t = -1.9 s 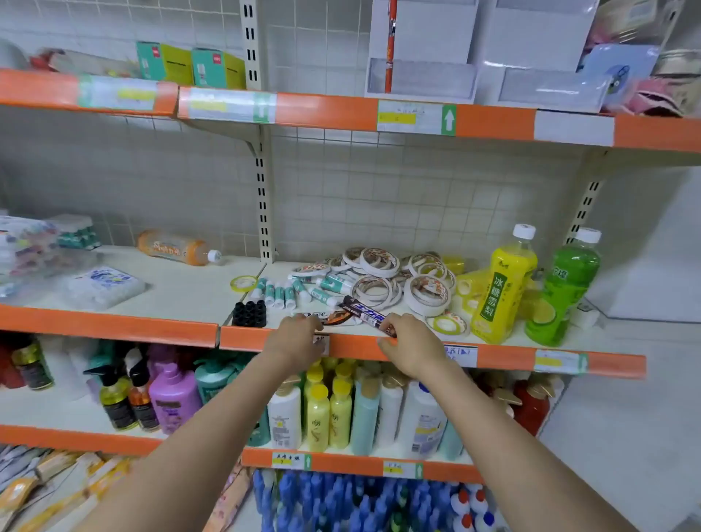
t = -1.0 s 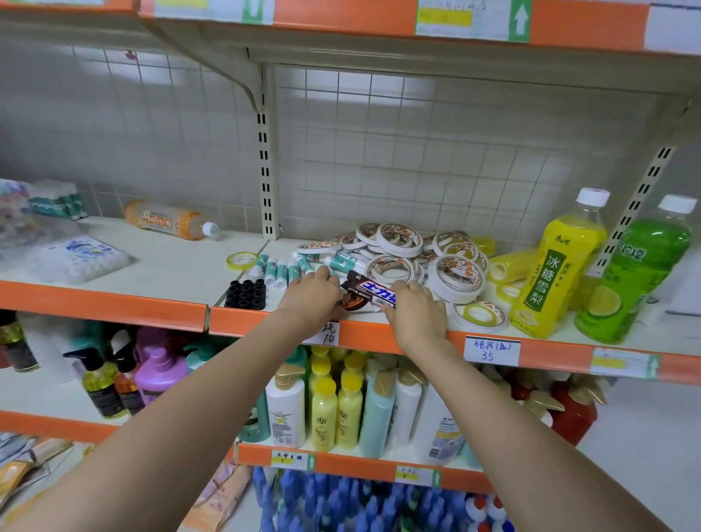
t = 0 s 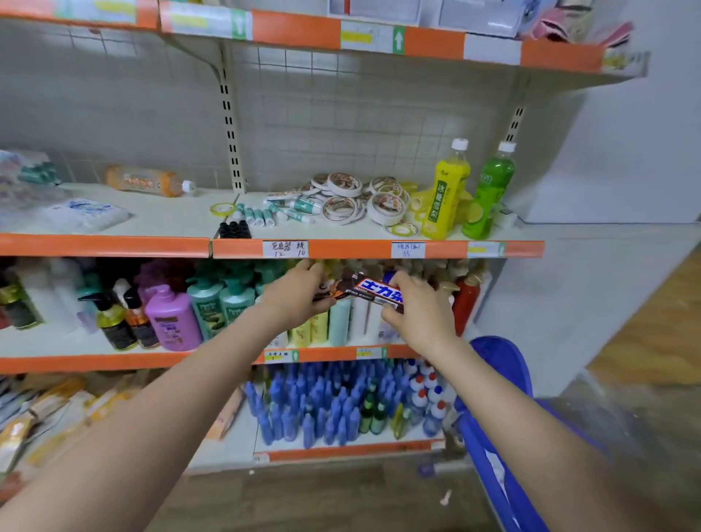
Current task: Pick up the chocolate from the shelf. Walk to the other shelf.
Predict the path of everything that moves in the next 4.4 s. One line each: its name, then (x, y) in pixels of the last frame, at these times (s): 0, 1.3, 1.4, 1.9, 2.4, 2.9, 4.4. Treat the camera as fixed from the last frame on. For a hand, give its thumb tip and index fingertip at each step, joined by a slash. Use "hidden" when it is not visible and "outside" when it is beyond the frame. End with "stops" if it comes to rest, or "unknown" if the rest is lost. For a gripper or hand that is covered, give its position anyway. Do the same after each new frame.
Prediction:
white and brown Dove chocolate bar: (329, 291) outside outside hidden hidden hidden hidden
large Snickers bar: (379, 291) outside outside hidden hidden hidden hidden
left hand: (334, 299)/(321, 281) outside outside unknown
right hand: (382, 301)/(391, 285) outside outside unknown

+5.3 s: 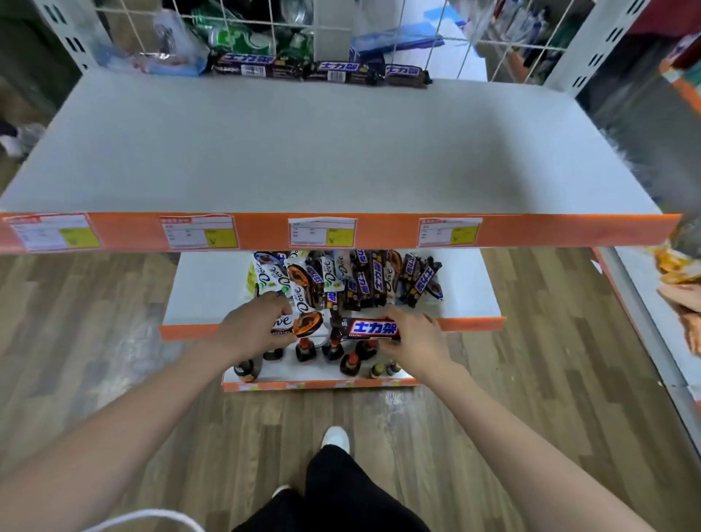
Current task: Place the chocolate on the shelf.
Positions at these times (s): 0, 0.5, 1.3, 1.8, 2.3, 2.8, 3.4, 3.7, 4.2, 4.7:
white and brown Dove chocolate bar: (299, 324) (297, 313) (275, 321) (292, 321) (307, 209) (265, 117) (257, 134) (241, 139) (173, 116) (172, 73)
large Snickers bar: (369, 328) (364, 316) (354, 321) (371, 324) (355, 242) (350, 147) (353, 151) (347, 150) (283, 120) (254, 110)
left hand: (297, 335)/(289, 312) (294, 324)/(287, 296) (270, 336)/(262, 307) (283, 346)/(274, 310) (298, 236)/(287, 187) (256, 134)/(235, 78) (247, 146)/(234, 97) (232, 148)/(219, 100) (154, 117)/(143, 76) (153, 73)/(148, 42)
right hand: (379, 337)/(378, 315) (371, 323)/(374, 307) (361, 333)/(362, 315) (375, 341)/(370, 323) (360, 262)/(362, 225) (364, 149)/(357, 113) (366, 152)/(359, 126) (356, 149)/(350, 126) (281, 121)/(275, 98) (252, 105)/(244, 86)

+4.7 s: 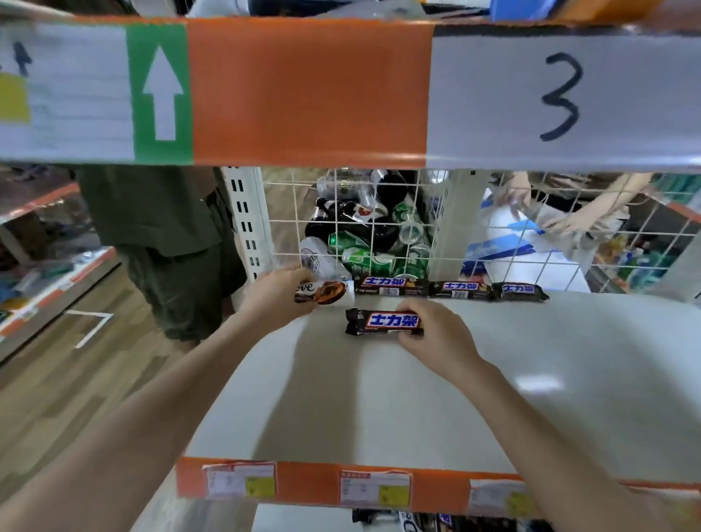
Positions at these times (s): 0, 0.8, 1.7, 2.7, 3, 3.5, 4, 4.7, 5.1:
white and brown Dove chocolate bar: (321, 292) (319, 287) (305, 288) stops
large Snickers bar: (388, 322) (385, 305) (386, 293) stops
left hand: (317, 302)/(316, 279) (321, 292)/(322, 270) (348, 302)/(350, 275) (379, 317)/(378, 288) (460, 343)/(453, 309) (647, 443)/(633, 393) outside outside outside/(495, 509)
right hand: (400, 332)/(394, 316) (397, 310)/(394, 293) (392, 300)/(394, 279) (419, 305)/(422, 281) (512, 336)/(509, 304) (675, 425)/(658, 383) outside outside (525, 515)/(510, 485)

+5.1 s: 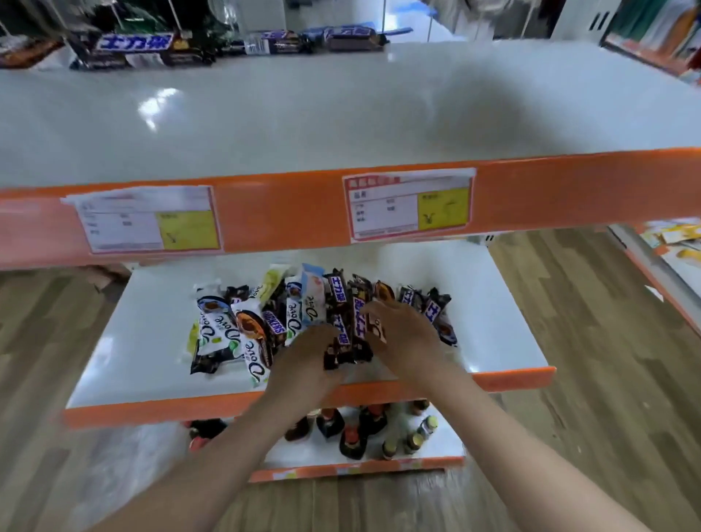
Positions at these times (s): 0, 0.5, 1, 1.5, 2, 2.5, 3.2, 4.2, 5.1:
large Snickers bar: (359, 318) (362, 323) (355, 335) (353, 323) (375, 332) (397, 370) (358, 77) (189, 88) (188, 104)
small Snickers bar: (341, 331) (342, 334) (333, 339) (311, 338) (311, 344) (281, 418) outside outside outside
left hand: (350, 361)/(343, 332) (330, 348)/(344, 306) (320, 356)/(329, 319) (323, 338)/(324, 317) (323, 344)/(318, 328) (314, 416)/(316, 358) (156, 31)/outside outside outside
right hand: (371, 330)/(359, 305) (375, 328)/(346, 303) (363, 339)/(350, 319) (371, 317)/(351, 296) (396, 369)/(392, 333) (414, 396)/(400, 328) (367, 16)/outside (116, 42)/(134, 1) (106, 59)/(129, 25)

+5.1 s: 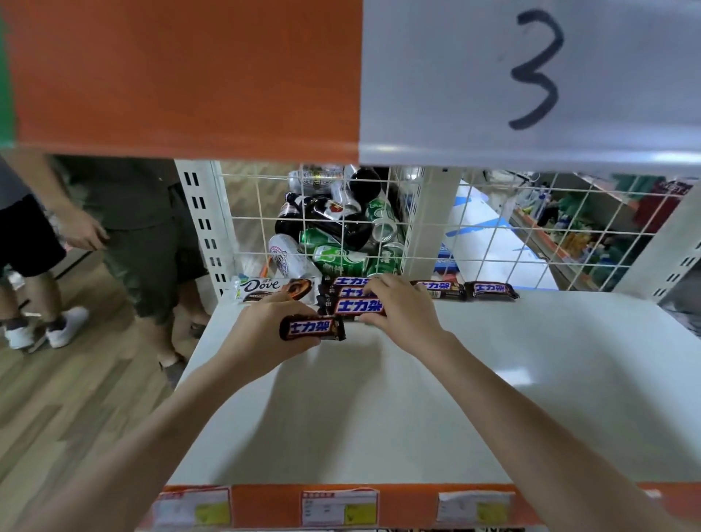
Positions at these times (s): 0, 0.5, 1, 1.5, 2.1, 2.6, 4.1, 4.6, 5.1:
small Snickers bar: (312, 328) (326, 327) (406, 322) (487, 307) (504, 299) (502, 300) (516, 309) stops
left hand: (318, 338)/(318, 316) (332, 339)/(333, 315) (412, 334)/(412, 311) (498, 313)/(484, 296) (513, 303)/(502, 283) (512, 300)/(500, 284) (533, 448)/(512, 408) outside outside
right hand: (355, 314)/(364, 286) (366, 316)/(369, 285) (458, 326)/(455, 299) (543, 329)/(533, 310) (568, 323)/(559, 302) (566, 327)/(555, 308) (568, 434)/(549, 393) outside outside

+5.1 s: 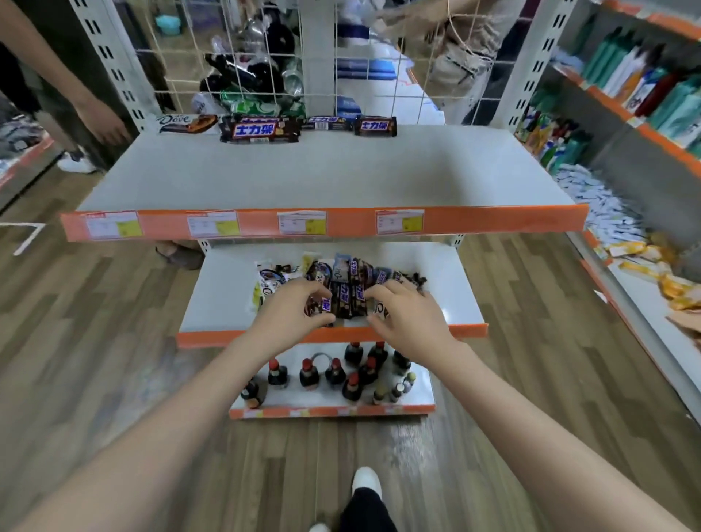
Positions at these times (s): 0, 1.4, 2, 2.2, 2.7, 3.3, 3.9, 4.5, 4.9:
pink and light blue Dove bar: (341, 270) (341, 270) (341, 270) (341, 265) (346, 291) (343, 293) (344, 300) (353, 292) (356, 293)
white Dove bar with blue swirl: (324, 279) (324, 279) (324, 279) (328, 277) (333, 292) (332, 289) (330, 287) (332, 284) (351, 283)
left hand: (337, 311)/(332, 292) (330, 299)/(324, 281) (333, 295)/(325, 282) (338, 301)/(327, 286) (330, 317)/(324, 299) (330, 309)/(321, 293) (334, 302)/(323, 290) (328, 288)/(325, 290) (348, 292)/(344, 277)
right hand: (370, 313)/(365, 292) (353, 304)/(349, 294) (344, 290)/(337, 270) (347, 283)/(341, 270) (360, 323)/(357, 313) (360, 299)/(338, 284) (366, 307)/(347, 296) (370, 304)/(363, 292) (365, 307)/(360, 292)

